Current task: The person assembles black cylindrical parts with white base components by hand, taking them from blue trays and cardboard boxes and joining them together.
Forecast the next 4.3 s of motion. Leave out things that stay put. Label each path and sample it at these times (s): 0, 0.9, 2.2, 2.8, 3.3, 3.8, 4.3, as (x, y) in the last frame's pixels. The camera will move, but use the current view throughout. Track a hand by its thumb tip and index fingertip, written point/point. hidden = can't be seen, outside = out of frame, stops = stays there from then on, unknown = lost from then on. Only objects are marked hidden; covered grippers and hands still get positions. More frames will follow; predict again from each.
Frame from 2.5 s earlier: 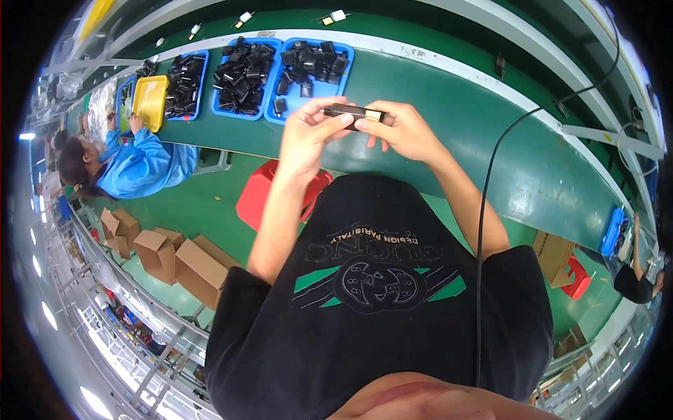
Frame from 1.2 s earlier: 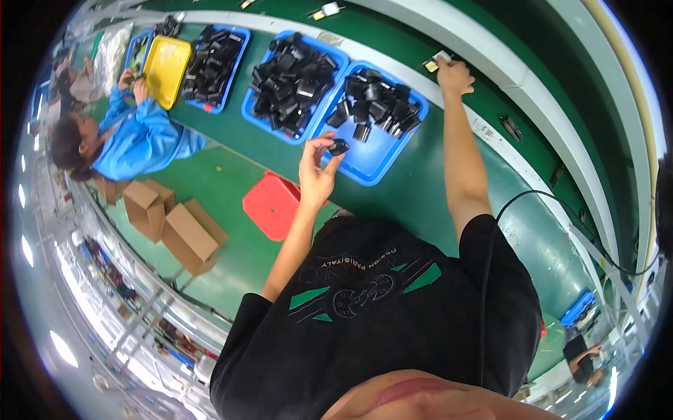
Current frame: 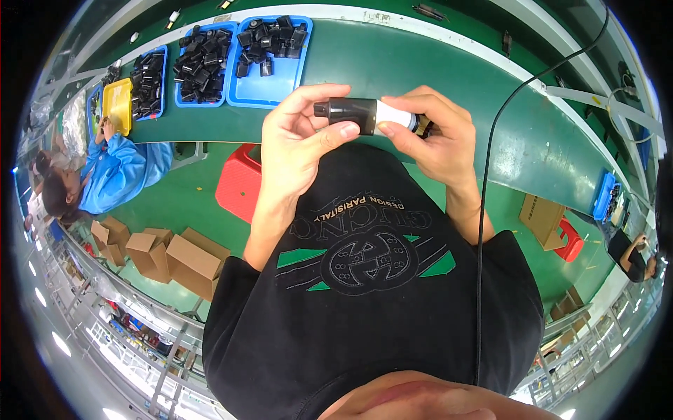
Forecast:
black cylindrical shell: (348, 113) (412, 154) (410, 151) (406, 154) (389, 135) (332, 134) (340, 172)
white base component: (400, 118) hidden hidden hidden hidden (345, 163) (379, 189)
left hand: (353, 131)/(342, 91) (393, 176)/(390, 134) (390, 173)/(386, 130) (389, 182)/(378, 136) (373, 169)/(357, 126) (321, 162)/(319, 141) (347, 185)/(343, 164)
right hand: (383, 131)/(386, 103) (378, 166)/(373, 124) (376, 165)/(365, 121) (369, 172)/(358, 122) (359, 173)/(347, 113) (342, 159)/(357, 164) (357, 181)/(374, 193)

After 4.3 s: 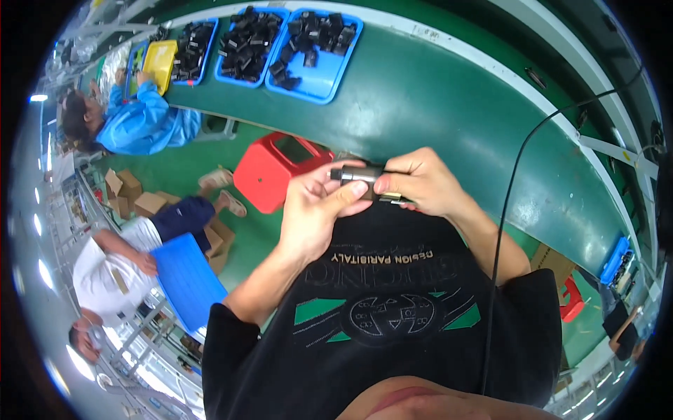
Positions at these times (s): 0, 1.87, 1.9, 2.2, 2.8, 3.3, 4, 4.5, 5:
black cylindrical shell: (357, 176) (482, 37) stops
white base component: (389, 187) (490, 47) stops
black cylindrical shell: hidden hidden hidden hidden (296, 97) (304, 89) (331, 96) (313, 99) (333, 116)
white base component: hidden outside outside outside outside (360, 114) (310, 84) (342, 127) (335, 135)
left hand: (358, 182)/(359, 161) (339, 217)/(340, 213) (338, 219)/(339, 217) (336, 236)/(331, 235) (303, 161)/(301, 159) (295, 92)/(286, 81) (310, 103)/(314, 71) (291, 105)/(305, 84) (317, 132)/(314, 97)
right hand: (370, 180)/(384, 198) (469, 48)/(490, 40) (468, 48)/(488, 40) (465, 51)/(480, 39) outside/(428, 5) (374, 132)/(384, 123) (336, 103)/(338, 69) (345, 138)/(355, 113) (343, 145)/(352, 119)

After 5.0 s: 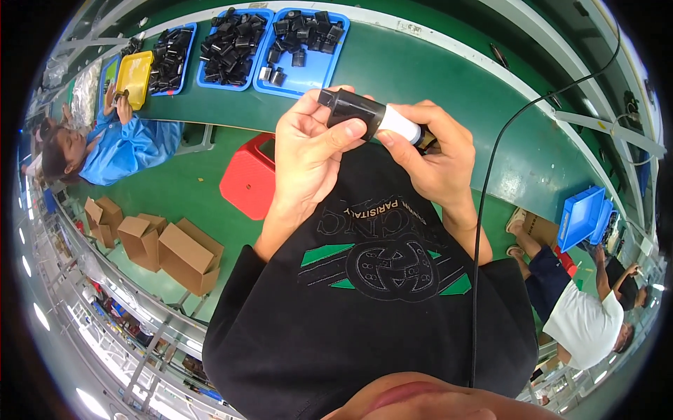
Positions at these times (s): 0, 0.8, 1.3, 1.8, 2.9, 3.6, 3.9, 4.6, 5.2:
black cylindrical shell: (353, 111) (383, 131) (427, 178) (437, 186) (360, 127) (350, 122) (332, 103) (458, 19) (458, 19)
white base component: (403, 126) (379, 179) hidden hidden (422, 134) (436, 109) (367, 87) (466, 27) (466, 27)
left hand: (360, 125)/(349, 92) (378, 163)/(361, 112) (395, 190)/(404, 156) (399, 199)/(410, 162) (377, 140)/(370, 112) (370, 126)/(366, 105) (338, 96)/(337, 94) (304, 90)/(298, 80) (295, 84)/(302, 79)
right hand: (382, 137)/(392, 112) (377, 174)/(403, 123) (403, 195)/(413, 141) (398, 176)/(419, 146) (393, 134)/(396, 133) (382, 122)/(387, 126) (350, 93)/(355, 104) (468, 49)/(471, 47) (422, 14)/(425, 13)

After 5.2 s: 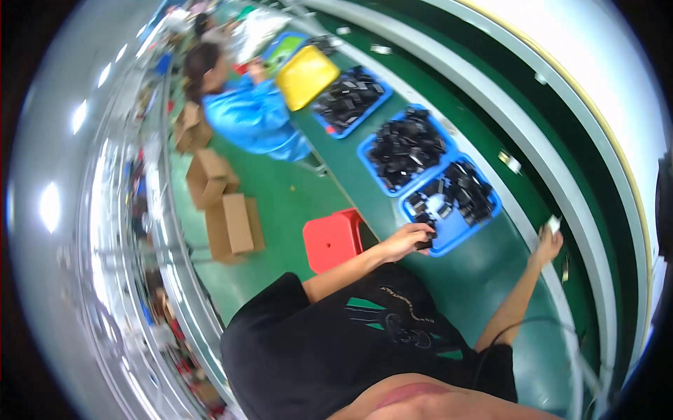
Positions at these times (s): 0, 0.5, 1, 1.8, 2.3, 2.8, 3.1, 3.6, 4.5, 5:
black cylindrical shell: (424, 239) (455, 224) (456, 264) (456, 294) (457, 348) (450, 353) (444, 356) (443, 364) (446, 373) (449, 370)
white base component: (553, 225) (454, 301) (481, 362) (485, 374) hidden hidden hidden hidden hidden hidden
left hand: (426, 237)/(433, 233) (451, 252)/(471, 243) (476, 337)/(493, 314) (474, 379)/(498, 369) (458, 399)/(482, 400) (451, 397)/(476, 403) (446, 397)/(473, 401) (444, 400)/(473, 406) stops
right hand: (547, 228)/(549, 226) (452, 304)/(461, 292) (476, 359)/(489, 355) (469, 371)/(498, 361) (458, 386)/(481, 370) (451, 388)/(472, 371) (452, 388)/(470, 372) (454, 382)/(469, 376) stops

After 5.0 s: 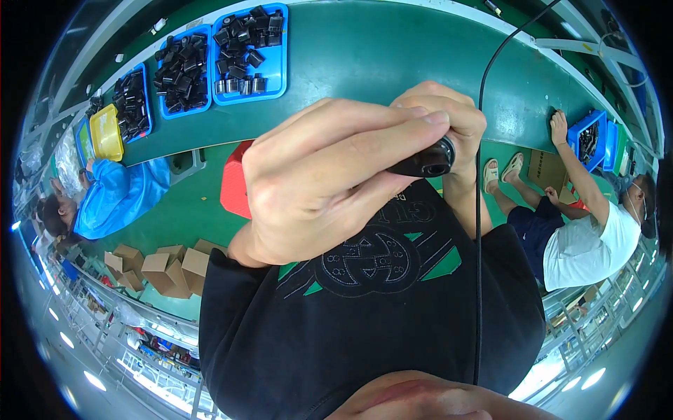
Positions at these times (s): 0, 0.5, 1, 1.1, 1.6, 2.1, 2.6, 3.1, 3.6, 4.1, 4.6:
black cylindrical shell: (428, 159) (434, 166) (434, 167) (432, 162) (344, 93) (335, 118) (340, 97) (328, 82) outside stops
white base component: hidden hidden hidden hidden (419, 101) (414, 134) (387, 98) (331, 61) (369, 5) outside outside
black cylindrical shell: hidden hidden hidden hidden hidden hidden hidden hidden (262, 85) (274, 81) (266, 38)
white base component: (493, 8) (493, 8) (493, 8) (493, 8) (493, 8) (493, 8) (493, 8) (493, 8) (493, 8) outside (337, 83)
left hand: (399, 181)/(427, 124) (397, 189)/(431, 132) (399, 188)/(434, 134) (400, 185)/(434, 132) (367, 111)/(350, 48) (361, 127)/(358, 91) (351, 98)/(345, 72) (307, 76)/(301, 60) (262, 90)/(251, 85) (283, 88)/(277, 79) (260, 32)/(275, 20)
right hand: (394, 140)/(395, 108) (400, 152)/(399, 116) (400, 153)/(403, 117) (398, 159)/(402, 116) (396, 113)/(384, 77) (387, 124)/(394, 130) (360, 99)/(369, 102) (327, 64)/(327, 59) outside outside (323, 79)/(327, 48)

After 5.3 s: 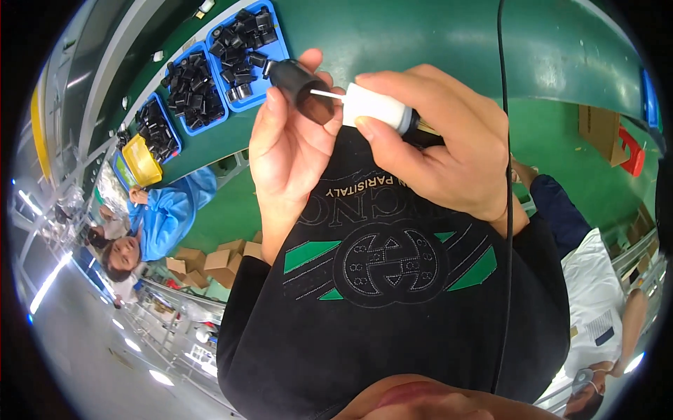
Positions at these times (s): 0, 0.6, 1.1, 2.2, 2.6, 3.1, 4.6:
black cylindrical shell: (301, 88) (329, 209) (349, 216) (357, 176) (331, 110) (335, 7) outside
white base component: (379, 110) (397, 115) (410, 127) (401, 149) (372, 109) outside outside
white base component: (205, 7) (205, 7) (205, 7) (205, 7) (205, 7) (205, 7) (294, 82)
left hand: (261, 91)/(299, 58) (328, 133)/(319, 84) (385, 174)/(361, 126) (373, 155)/(370, 123) (348, 111)/(343, 92) (303, 106)/(290, 99) (213, 105)/(203, 85)
right hand: (376, 120)/(376, 84) (383, 133)/(391, 104) (393, 162)/(388, 121) (382, 156)/(398, 150) (361, 117)/(358, 107) (358, 17)/(363, 7) (251, 76)/(241, 65)

